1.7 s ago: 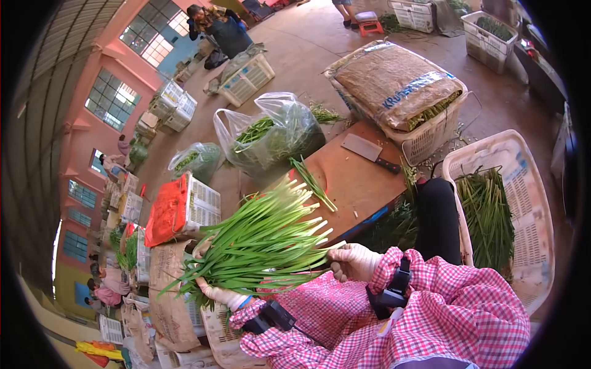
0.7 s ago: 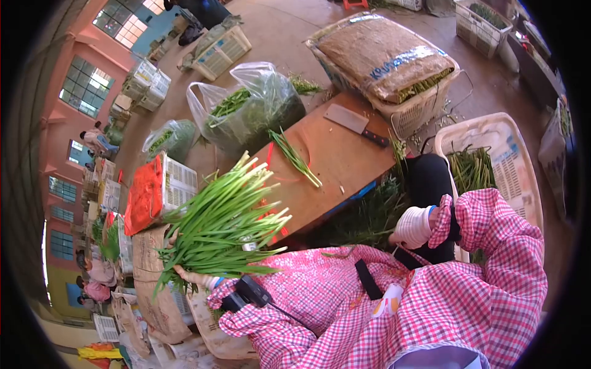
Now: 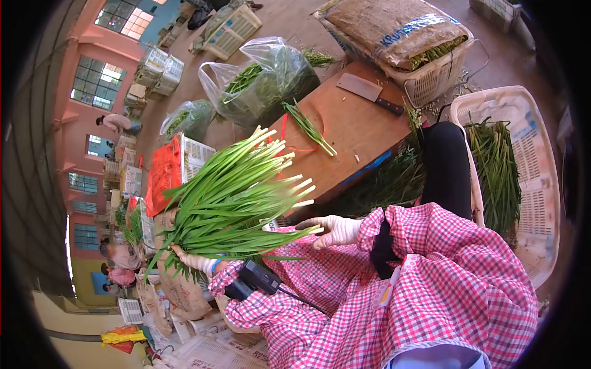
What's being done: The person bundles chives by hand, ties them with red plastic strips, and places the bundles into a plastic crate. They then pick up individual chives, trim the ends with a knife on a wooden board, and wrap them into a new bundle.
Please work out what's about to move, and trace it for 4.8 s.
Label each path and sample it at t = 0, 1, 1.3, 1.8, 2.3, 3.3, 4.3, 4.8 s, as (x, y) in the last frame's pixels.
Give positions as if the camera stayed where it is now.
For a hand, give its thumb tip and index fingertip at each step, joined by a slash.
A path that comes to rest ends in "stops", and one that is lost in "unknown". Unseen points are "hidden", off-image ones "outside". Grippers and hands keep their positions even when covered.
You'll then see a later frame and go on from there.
large bunch of green chives: (231, 205) (208, 211) (221, 211) (231, 210) (221, 212) (239, 207) (255, 207) (252, 208)
left hand: (168, 243)/(177, 226) (149, 247)/(151, 227) (155, 247)/(157, 225) (167, 238)/(170, 217) (175, 250)/(168, 228) (170, 234)/(172, 211) (196, 237)/(197, 217) (201, 233)/(201, 217)
right hand: (313, 249)/(299, 225) (379, 237)/(369, 227) (316, 245)/(305, 221) (303, 221)/(298, 225) (396, 223)/(384, 217) (351, 221)/(352, 224) (331, 206)/(327, 207) (411, 222)/(406, 214)

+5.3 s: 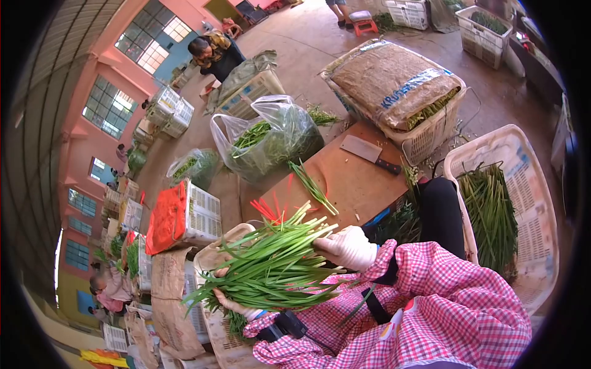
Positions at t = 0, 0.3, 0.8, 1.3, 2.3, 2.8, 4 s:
large bunch of green chives: (268, 263) (264, 265) (259, 265) (272, 268) (270, 271) (280, 268) (263, 283)
left hand: (212, 288)/(214, 272) (213, 281)/(214, 267) (207, 288)/(211, 276) (205, 283)/(213, 275) (212, 288)/(215, 272) (216, 283)/(223, 269) (205, 290)/(201, 284)
right hand: (321, 255)/(320, 246) (338, 281)/(332, 275) (405, 280)/(403, 270) (325, 265)/(318, 263) (309, 259)/(308, 253) (340, 269)/(337, 266) (324, 253)/(319, 254)

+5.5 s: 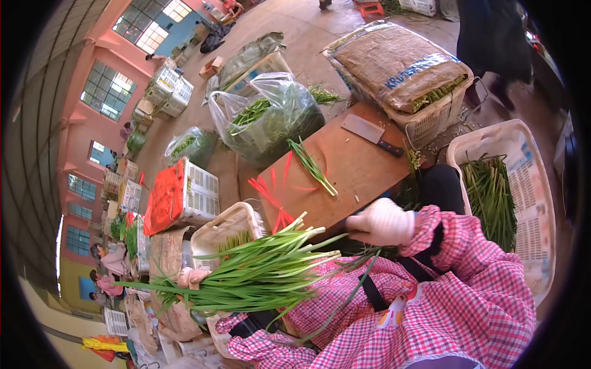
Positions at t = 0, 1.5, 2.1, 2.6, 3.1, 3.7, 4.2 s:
large bunch of green chives: (249, 275) (249, 291) (263, 294) (252, 289) (250, 298) (271, 300) (287, 301)
left hand: (175, 273)/(184, 278) (178, 303)/(183, 309) (183, 305)/(191, 308) (182, 299)/(185, 302) (178, 310)/(185, 314) (214, 339)/(222, 335) (238, 341)/(240, 332)
right hand: (356, 238)/(361, 229) (364, 242)/(355, 233) (328, 250)/(327, 252) (394, 245)/(393, 246) (330, 245)/(316, 227) (336, 253)/(331, 243) (336, 252)/(333, 243)

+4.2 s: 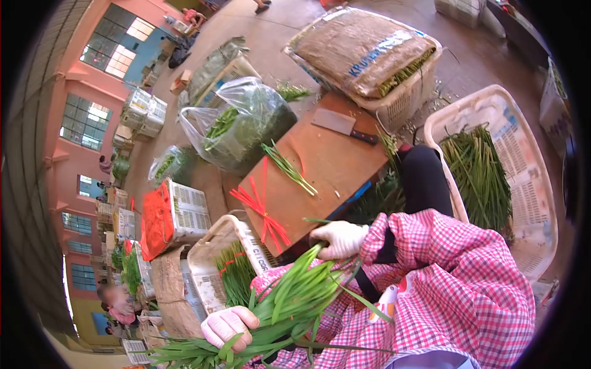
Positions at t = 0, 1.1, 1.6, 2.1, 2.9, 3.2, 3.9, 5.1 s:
large bunch of green chives: (275, 312) (255, 319) (241, 316) (251, 317) (262, 298) (265, 294) (218, 287) (243, 287)
left hand: (231, 356)/(233, 348) (192, 362)/(195, 353) (176, 356)/(186, 352) (175, 349)/(188, 346) (219, 333)/(224, 324) (207, 328)/(212, 320) (155, 311)/(159, 308) (183, 301)/(185, 293)
right hand: (320, 255)/(316, 246) (348, 213)/(345, 208) (347, 237)/(338, 229) (311, 264)/(306, 259) (313, 233)/(311, 228) (322, 219)/(323, 213) (379, 230)/(371, 221) (296, 265)/(292, 259)

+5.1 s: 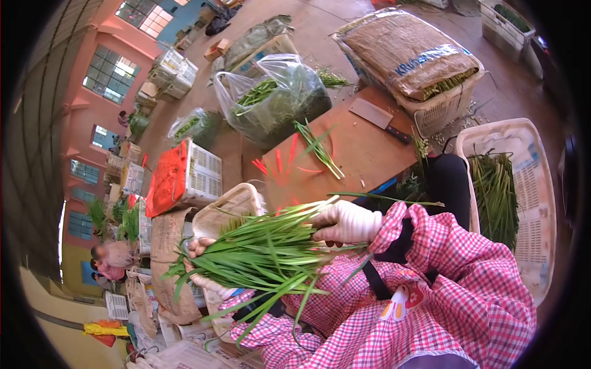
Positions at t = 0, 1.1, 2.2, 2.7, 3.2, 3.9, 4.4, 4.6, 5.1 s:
large bunch of green chives: (259, 255) (246, 260) (273, 251) (259, 251) (269, 235) (341, 158) (388, 150) (366, 141) (316, 160)
left hand: (188, 260)/(192, 252) (178, 277)/(174, 258) (202, 249)/(209, 245) (182, 269)/(191, 264) (191, 228)/(200, 228) (368, 163)/(353, 145) (352, 184)/(341, 151) (325, 190)/(321, 165) unknown
right hand: (319, 240)/(315, 235) (368, 234)/(371, 230) (348, 232)/(344, 222) (406, 255)/(398, 249) (356, 262)/(342, 203) (345, 219)/(352, 169) (377, 172)/(361, 158) (368, 198)/(343, 175) unknown

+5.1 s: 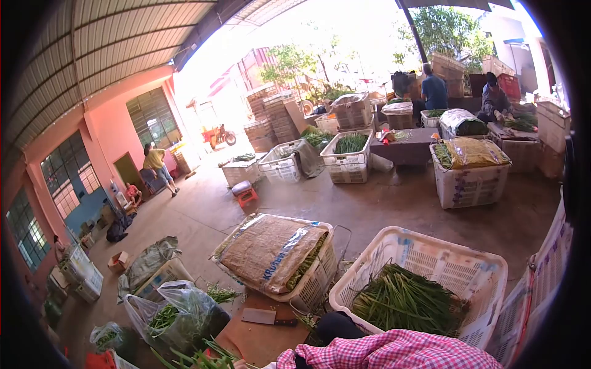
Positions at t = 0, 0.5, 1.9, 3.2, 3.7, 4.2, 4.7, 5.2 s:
large bunch of green chives: (218, 363) outside outside outside outside outside outside outside

